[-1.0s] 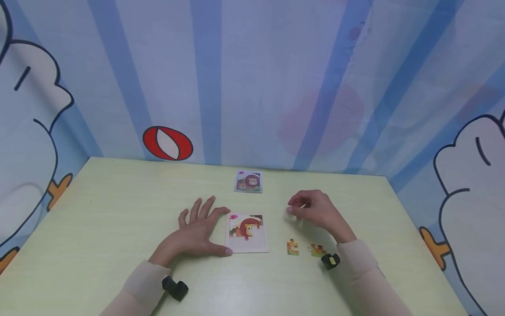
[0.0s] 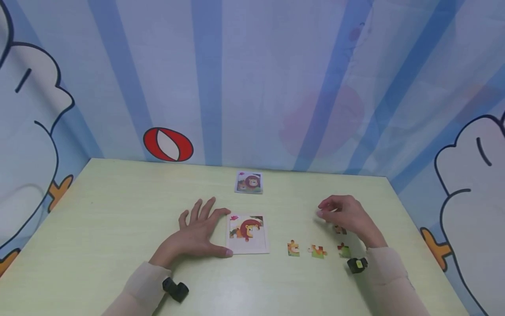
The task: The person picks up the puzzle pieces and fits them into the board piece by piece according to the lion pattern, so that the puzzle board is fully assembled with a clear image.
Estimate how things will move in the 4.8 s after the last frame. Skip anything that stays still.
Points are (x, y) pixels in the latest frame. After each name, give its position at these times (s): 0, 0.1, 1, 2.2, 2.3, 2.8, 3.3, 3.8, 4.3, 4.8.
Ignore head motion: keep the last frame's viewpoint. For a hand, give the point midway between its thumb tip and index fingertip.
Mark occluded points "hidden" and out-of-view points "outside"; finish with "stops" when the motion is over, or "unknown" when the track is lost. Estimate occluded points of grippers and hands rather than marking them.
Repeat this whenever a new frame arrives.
puzzle piece with lion face and red mane: (340, 230) (340, 230) (340, 230) (339, 227) (339, 227) (337, 227) (333, 224) (323, 220) (311, 220) (299, 215)
right hand: (312, 207) (314, 208) (328, 210) (328, 218) (328, 218) (328, 218) (323, 213) (315, 210) (304, 212) (294, 209)

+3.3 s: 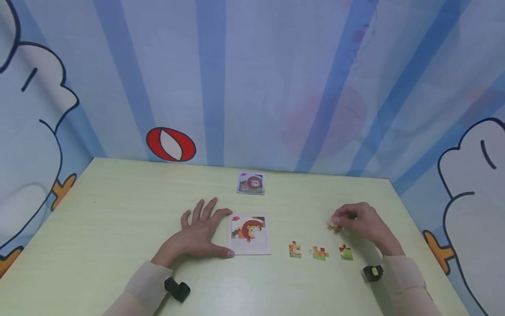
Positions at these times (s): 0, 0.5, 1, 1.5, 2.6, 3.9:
puzzle piece with lion face and red mane: (335, 226) (325, 222) (313, 221) (300, 217) (274, 227) (256, 232)
right hand: (325, 214) (317, 211) (306, 213) (296, 210) (271, 219) (257, 224)

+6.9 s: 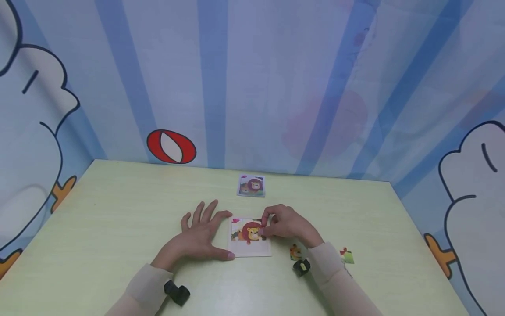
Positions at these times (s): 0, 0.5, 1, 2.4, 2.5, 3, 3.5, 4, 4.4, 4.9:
orange puzzle piece with lion cub body: (295, 252) (295, 252) (295, 252) (296, 252) (295, 252) (299, 241) (297, 230) (293, 227) (285, 224) (276, 223)
right hand: (260, 224) (273, 219) (287, 223) (290, 243) (290, 243) (293, 233) (292, 223) (289, 217) (283, 215) (273, 214)

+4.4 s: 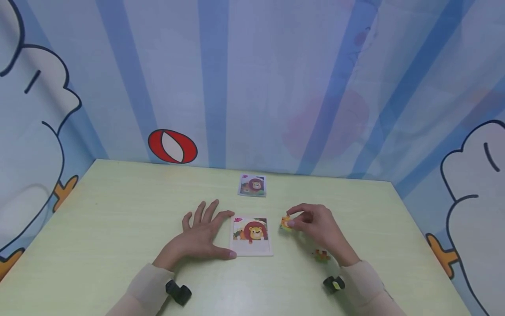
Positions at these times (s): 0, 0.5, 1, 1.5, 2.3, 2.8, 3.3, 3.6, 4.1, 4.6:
orange puzzle piece with lion cub body: (286, 224) (277, 222) (264, 226) (254, 230) (243, 238) (241, 241) stops
right hand: (284, 215) (274, 214) (260, 216) (253, 218) (243, 227) (242, 229) stops

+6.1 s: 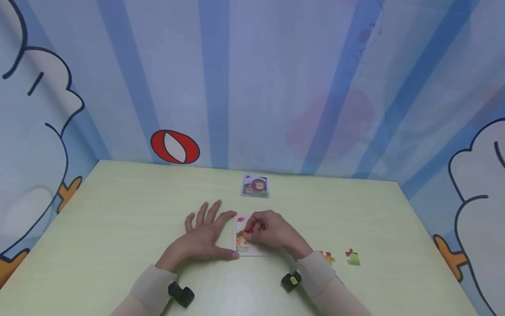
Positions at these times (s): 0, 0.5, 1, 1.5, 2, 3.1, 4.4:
right hand: (247, 229) (246, 230) (246, 226) (245, 229) (244, 233) (242, 234) (298, 212)

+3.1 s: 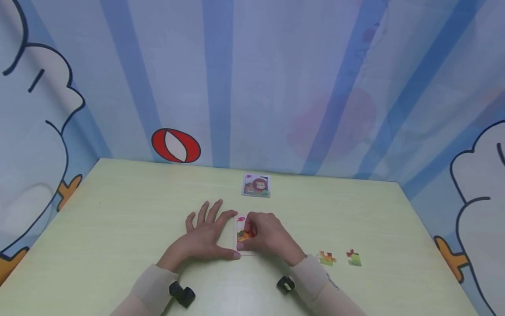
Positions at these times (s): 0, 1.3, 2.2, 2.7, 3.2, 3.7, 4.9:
orange, red and green puzzle piece: (327, 258) (327, 258) (327, 258) (326, 258) (326, 257) (320, 248) (290, 239)
right hand: (243, 233) (299, 213) (322, 241) (323, 251) (323, 250) (319, 237) (290, 229)

